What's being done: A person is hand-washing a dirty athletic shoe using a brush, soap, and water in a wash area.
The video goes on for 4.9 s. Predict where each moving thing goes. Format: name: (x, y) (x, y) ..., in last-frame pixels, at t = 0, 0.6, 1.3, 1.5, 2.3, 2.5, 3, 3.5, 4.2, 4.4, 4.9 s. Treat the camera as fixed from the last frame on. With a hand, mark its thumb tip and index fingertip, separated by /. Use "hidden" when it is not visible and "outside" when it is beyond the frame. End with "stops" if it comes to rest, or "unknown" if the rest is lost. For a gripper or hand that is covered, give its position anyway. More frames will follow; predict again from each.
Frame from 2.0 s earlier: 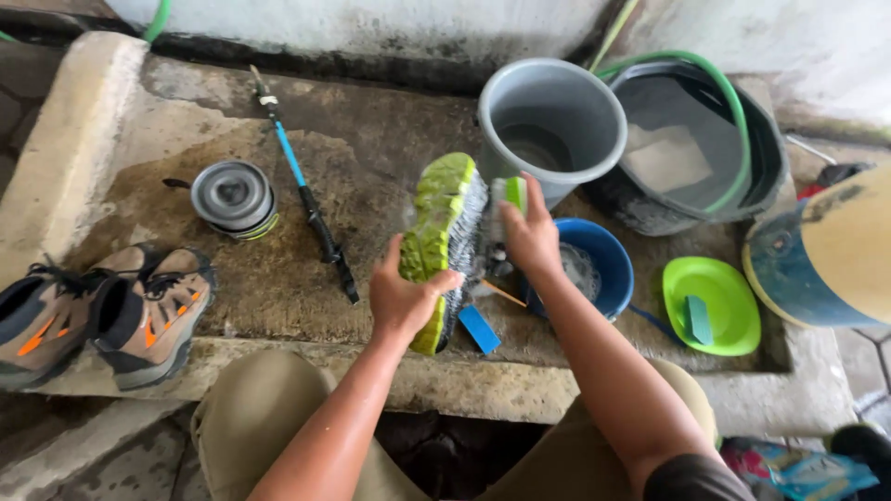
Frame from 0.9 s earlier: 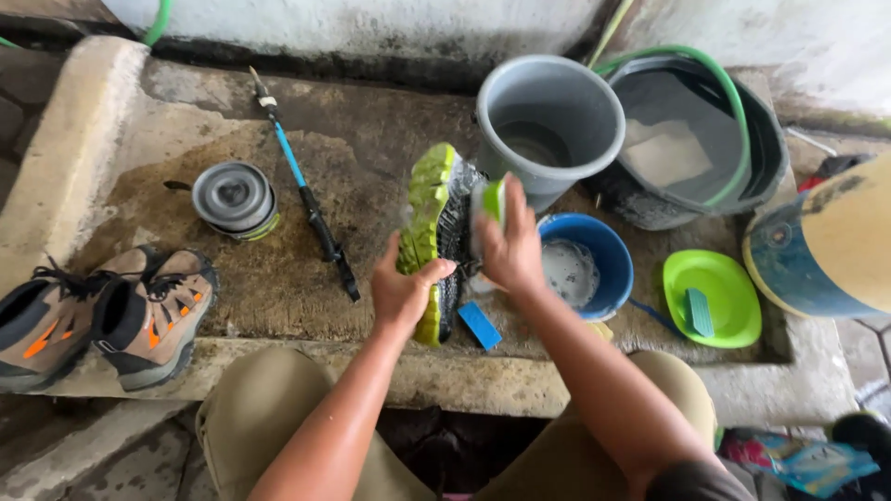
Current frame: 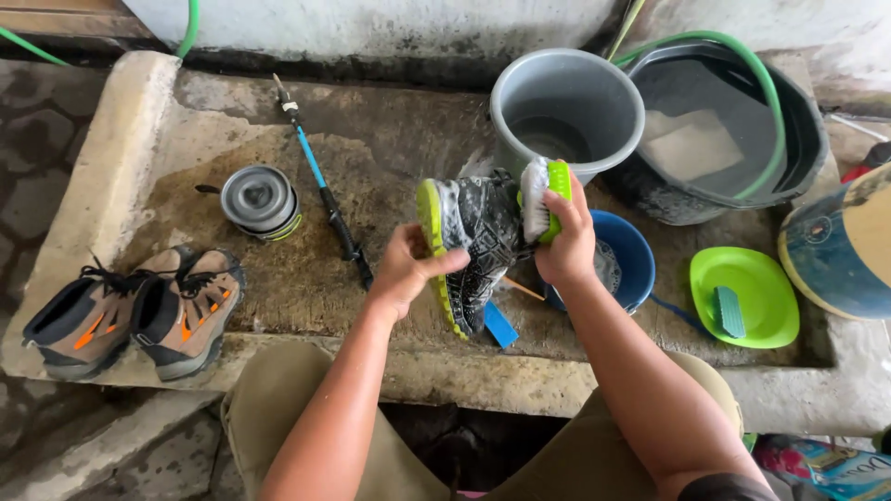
black shoe with lime-green sole: (471, 244) (462, 264) (470, 261) (449, 234) (437, 228) (453, 243) (451, 237) (437, 224) (457, 242) (447, 239) (469, 256)
green scrub brush with white bristles: (546, 198) (506, 212) (502, 195) (489, 240) (474, 234) (512, 204) (503, 243) (469, 247) (512, 230) (483, 209) (508, 197)
left hand: (476, 255)/(433, 227) (478, 291)/(437, 238) (477, 289)/(432, 240) (459, 274)/(413, 233) (454, 264)/(408, 235) (460, 269)/(409, 234) (457, 268)/(409, 232) (445, 263)/(399, 234) (460, 276)/(415, 231) (466, 277)/(415, 233) (468, 294)/(431, 240)
right hand: (561, 192)/(575, 163) (486, 230)/(505, 187) (496, 197)/(515, 153) (473, 257)/(496, 209) (462, 248)/(481, 202) (505, 206)/(532, 168) (482, 255)/(507, 214) (457, 263)/(482, 217) (490, 240)/(520, 201) (477, 224)/(504, 178) (504, 195)/(525, 156)

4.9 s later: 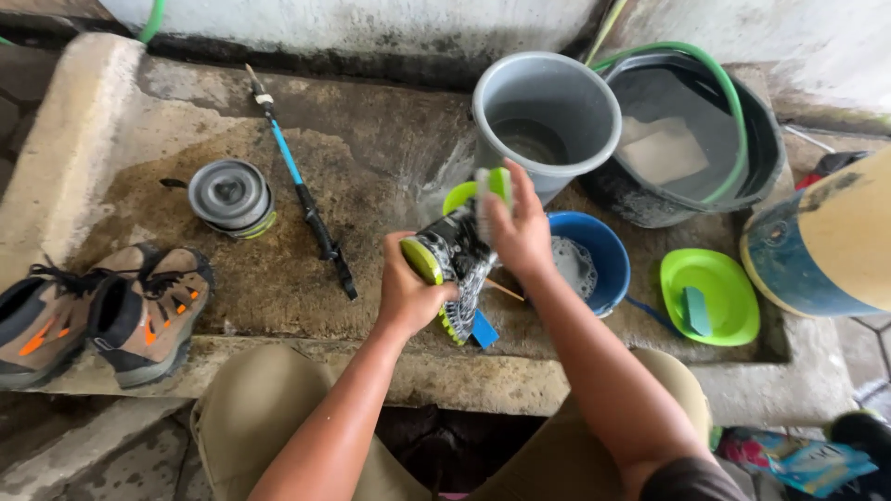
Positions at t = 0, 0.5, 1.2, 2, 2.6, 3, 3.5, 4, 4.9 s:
black shoe with lime-green sole: (454, 256) (455, 264) (423, 239) (407, 238) (411, 220) (448, 237) (459, 263) (490, 296) (485, 301)
green scrub brush with white bristles: (491, 198) (493, 206) (554, 217) (475, 210) (469, 259) (477, 253) (474, 249) (521, 197) (521, 211)
left hand: (453, 294)/(416, 241) (451, 284)/(407, 228) (411, 243)/(369, 224) (436, 246)/(353, 230) (443, 257)/(369, 203) (467, 278)/(415, 209) (481, 297)/(440, 224) (510, 332)/(472, 251) (500, 332)/(473, 252)
right hand: (488, 196)/(508, 157) (499, 195)/(497, 157) (554, 206)/(550, 191) (460, 218)/(475, 183) (451, 277)/(463, 233) (475, 240)/(479, 197) (467, 264)/(479, 222) (519, 183)/(539, 168) (516, 204)/(535, 182)

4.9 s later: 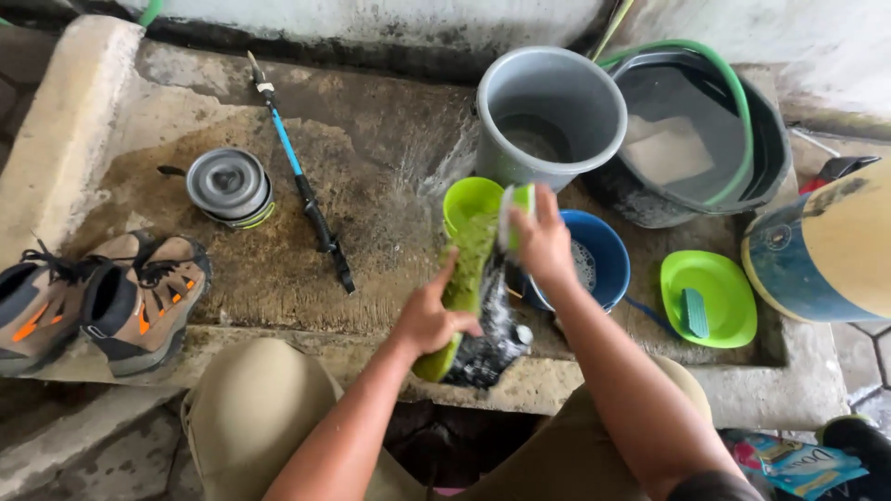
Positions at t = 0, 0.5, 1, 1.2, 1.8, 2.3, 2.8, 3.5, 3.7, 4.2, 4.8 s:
black shoe with lime-green sole: (476, 303) (473, 285) (465, 277) (484, 286) (418, 218) (387, 205) (384, 212) (402, 214) (414, 221) (425, 234) (385, 226)
green scrub brush with white bristles: (517, 213) (506, 230) (486, 248) (516, 201) (474, 238) (451, 277) (455, 262) (450, 268) (471, 230) (491, 226) (459, 261)
left hand: (489, 336)/(466, 253) (473, 315)/(453, 229) (464, 304)/(444, 223) (482, 313)/(454, 234) (445, 271)/(384, 203) (423, 239)/(331, 196) (418, 233)/(335, 205) (429, 238)/(356, 208) (454, 252)/(377, 210) (443, 253)/(374, 209) (387, 225)/(332, 219)
right hand: (512, 206)/(532, 184) (491, 237)/(512, 204) (474, 262)/(485, 214) (513, 188)/(532, 164) (454, 249)/(463, 212) (441, 281)/(453, 235) (439, 268)/(451, 221) (436, 279)/(454, 228) (456, 229)/(470, 192) (493, 216)/(509, 185) (472, 240)/(463, 223)

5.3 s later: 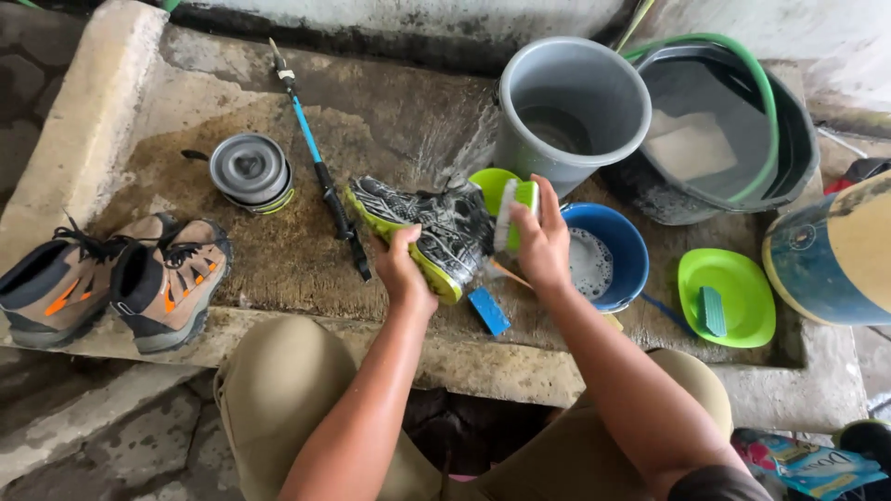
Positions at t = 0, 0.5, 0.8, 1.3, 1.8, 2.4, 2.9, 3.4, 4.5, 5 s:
black shoe with lime-green sole: (425, 231) (429, 231) (427, 214) (466, 223) (442, 287) (425, 296) (433, 297) (472, 279) (478, 287) (480, 287)
green scrub brush with white bristles: (515, 214) (475, 259) (515, 222) (556, 214) (482, 249) (588, 243) (565, 218) (480, 222) (478, 230) (491, 239)
left hand: (421, 222)/(375, 219) (415, 219)/(419, 220) (438, 218)/(373, 204) (468, 239)/(420, 184) (429, 279)/(406, 282) (505, 308)/(474, 303) (444, 293)/(417, 291) (460, 253)/(462, 261) (445, 249)/(462, 263) (449, 256)/(461, 268)
right hand: (515, 200)/(537, 171) (461, 269)/(484, 219) (504, 216)/(523, 180) (564, 190)/(552, 196) (482, 233)/(481, 223) (568, 251)/(604, 233) (571, 215)/(561, 212) (475, 227)/(493, 187) (471, 235)/(488, 199) (467, 258)/(493, 221)

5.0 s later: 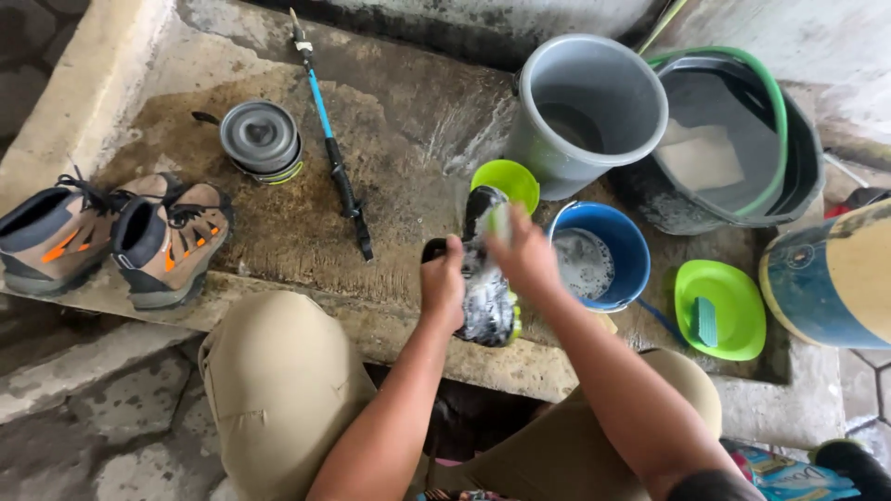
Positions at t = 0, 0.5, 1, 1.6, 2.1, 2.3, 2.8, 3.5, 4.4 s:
black shoe with lime-green sole: (484, 271) (473, 244) (488, 246) (479, 217) (493, 232) (479, 238) (481, 231) (461, 249) (437, 237)
green scrub brush with white bristles: (498, 225) (467, 260) (525, 212) (500, 213) (470, 237) (509, 200) (509, 203) hidden (466, 237)
left hand: (457, 237)/(467, 251) (439, 233)/(462, 254) (412, 207)/(472, 243) (473, 201)/(467, 237) (443, 201)/(487, 240) (452, 221)/(481, 257) (454, 203)/(488, 226) (435, 231)/(445, 251) (442, 215)/(478, 241)
right hand: (474, 242)/(502, 208) (441, 277)/(462, 234) (513, 220)/(530, 170) (474, 230)/(496, 188) (471, 244)/(472, 204) (498, 210)/(514, 171) (503, 205)/(523, 172) (569, 267)/(584, 263) (451, 244)/(468, 209)

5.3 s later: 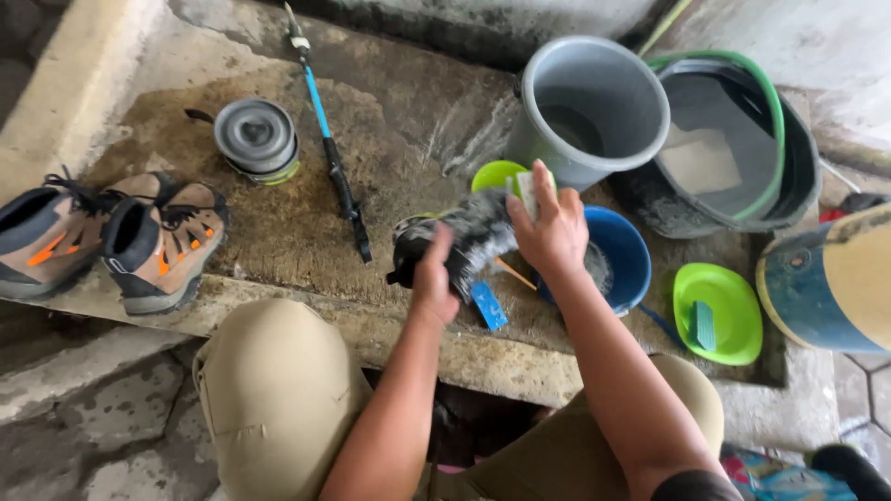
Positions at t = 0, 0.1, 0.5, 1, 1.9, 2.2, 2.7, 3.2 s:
black shoe with lime-green sole: (459, 239) (451, 231) (442, 222) (460, 239) (435, 223) (433, 227) (434, 218) (410, 233)
green scrub brush with white bristles: (528, 192) (534, 190) (519, 190) (506, 216) (517, 211) (526, 214) (517, 210) (504, 250)
left hand: (442, 221)/(462, 225) (493, 258)/(476, 249) (495, 260)/(466, 236) (489, 282)/(487, 254) (461, 252)/(448, 238) (463, 247)/(435, 236) (464, 256)/(449, 240) (427, 249)/(407, 235)
right hand: (512, 202)/(538, 165) (518, 198)/(544, 165) (515, 203)/(535, 165) (491, 229)/(501, 190) (507, 223)/(532, 190) (519, 220)/(542, 195) (503, 223)/(520, 186) (498, 244)/(518, 236)

